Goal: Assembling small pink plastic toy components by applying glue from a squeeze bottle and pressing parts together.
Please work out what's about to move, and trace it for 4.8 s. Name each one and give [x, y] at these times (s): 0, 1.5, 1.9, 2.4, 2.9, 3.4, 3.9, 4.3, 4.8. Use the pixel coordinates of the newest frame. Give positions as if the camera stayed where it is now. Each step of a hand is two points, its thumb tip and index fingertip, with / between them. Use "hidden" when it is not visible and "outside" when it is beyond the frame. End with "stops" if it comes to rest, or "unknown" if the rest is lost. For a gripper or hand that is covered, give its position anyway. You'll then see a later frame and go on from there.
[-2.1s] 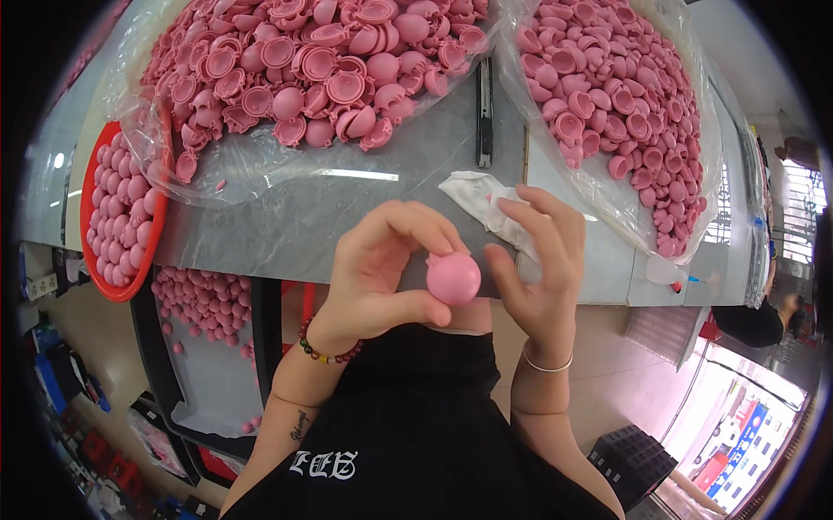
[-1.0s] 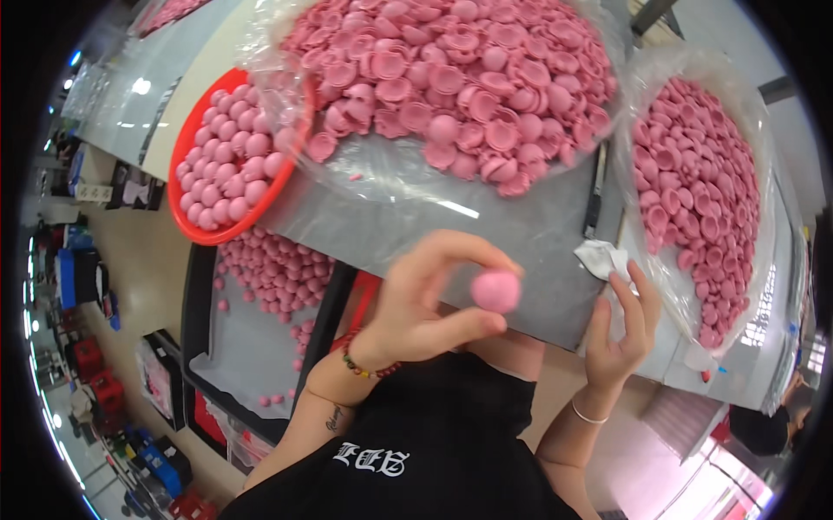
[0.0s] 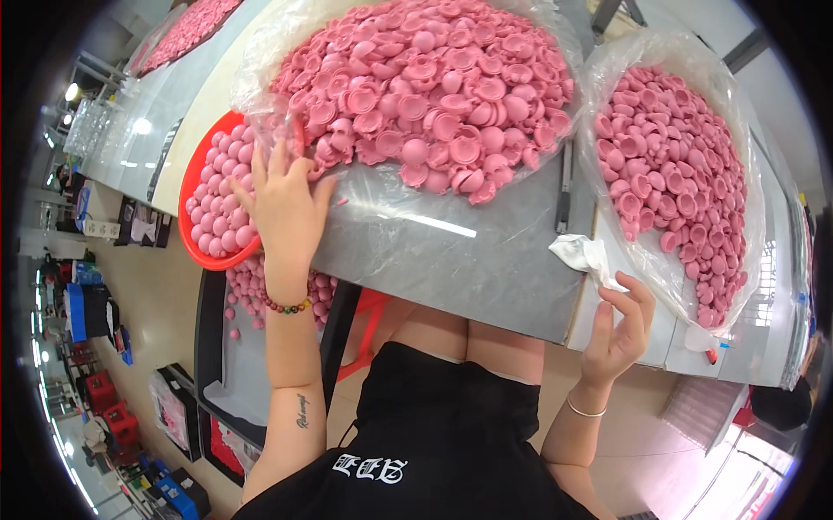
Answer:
glue bottle with blue nozzle: [700, 341] [600, 298] [603, 302] [637, 323] [611, 331] [612, 331] [614, 323] [618, 317] [622, 336]
left hand: [319, 175]/[307, 174] [538, 314]/[563, 259] [534, 324]/[550, 270] [536, 327]/[538, 270] stops
right hand: [602, 304]/[604, 291] [593, 316]/[579, 281] [592, 328]/[586, 285] [620, 365]/[641, 298] [619, 368]/[591, 312] [622, 368]/[595, 312] [624, 362]/[600, 302] [633, 355]/[606, 298] [629, 365]/[606, 318]

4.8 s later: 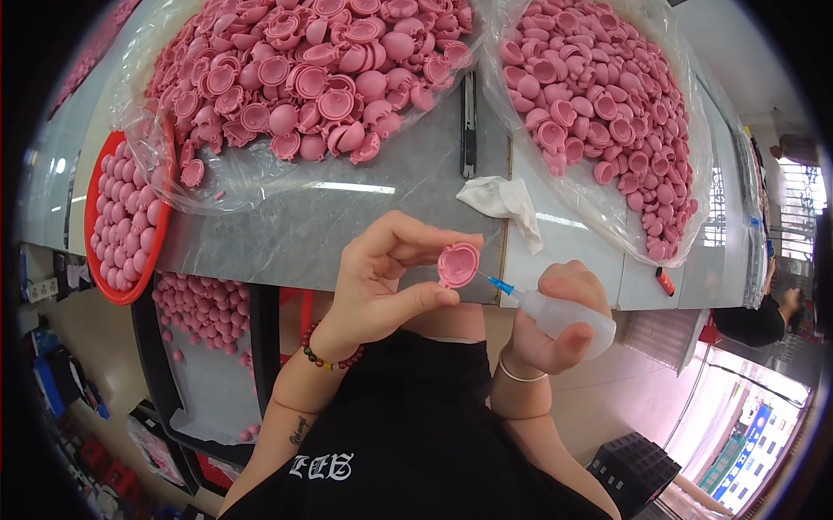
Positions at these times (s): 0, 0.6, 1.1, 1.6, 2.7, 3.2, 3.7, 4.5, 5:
glue bottle with blue nozzle: [568, 321] [665, 279] [652, 280] stops
pink rimmed half shell: [458, 264] [418, 276] [406, 309] [363, 304] [438, 288] [455, 267] [480, 264] [482, 275] [464, 270]
pink domed half shell: hidden hidden hidden hidden [573, 250] [570, 257] [583, 262] [487, 270] [472, 269]
left hand: [454, 295]/[444, 245] [385, 306]/[415, 231] [376, 337]/[400, 265] [330, 325]/[369, 260] [419, 326]/[436, 251] [447, 298]/[455, 238] [474, 300]/[473, 237] [474, 306]/[473, 247] [458, 298]/[465, 246]
right hand: [583, 334]/[546, 276] [671, 281]/[685, 276] [676, 293]/[693, 304] [589, 199]/[585, 160] [585, 242]/[591, 222] [584, 255]/[594, 233] [567, 266]/[587, 239] [466, 320]/[499, 249] [453, 274]/[477, 257]

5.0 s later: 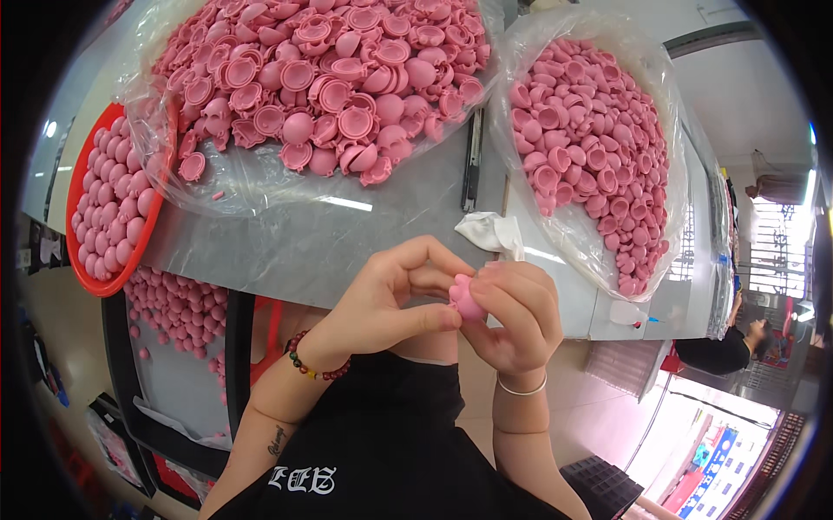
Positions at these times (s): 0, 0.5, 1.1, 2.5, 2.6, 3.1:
pink rimmed half shell: [463, 298] [473, 310] [477, 310] [455, 319] [440, 303] [433, 290]
pink domed half shell: [471, 298] [481, 310] [481, 312] [458, 320] [442, 304] [435, 291]
left hand: [456, 324]/[466, 276] [467, 318]/[474, 272] [463, 328]/[459, 285] [461, 355]/[462, 304] [456, 354]/[432, 275] [442, 342]/[437, 262]
right hand: [451, 301]/[478, 288] [453, 326]/[478, 286] [487, 327]/[478, 296] [492, 299]/[523, 246] [496, 267]/[499, 240] [529, 261]/[534, 238]

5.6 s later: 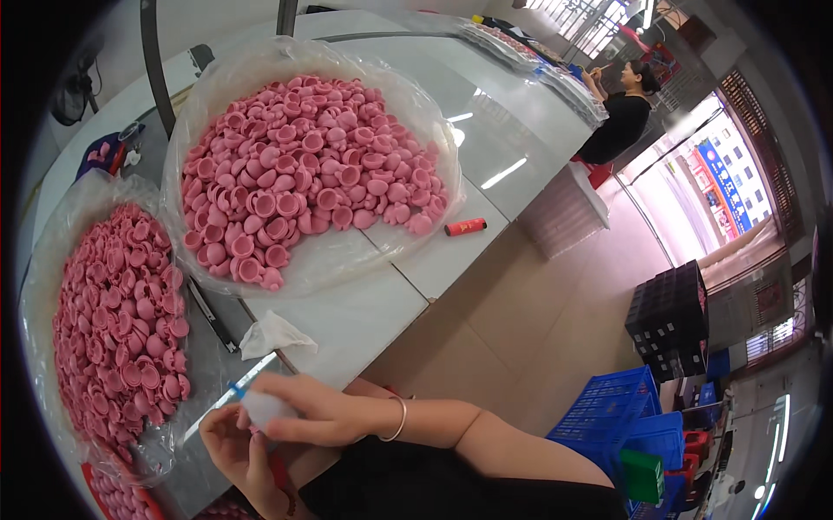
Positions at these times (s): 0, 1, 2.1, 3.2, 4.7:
glue bottle with blue nozzle: [268, 411] [241, 355] [225, 408] [255, 420] [449, 235]
pink rimmed half shell: [256, 428] [252, 411] [254, 411] [245, 413] [226, 438]
left hand: [254, 431]/[227, 408] [266, 430]/[231, 396] [271, 433]/[237, 399] [261, 430]/[229, 403] [232, 457]/[210, 418]
right hand: [271, 433]/[257, 418] [288, 340]/[270, 292] [272, 415]/[258, 384] [281, 438]/[263, 398] [364, 229]/[367, 215]

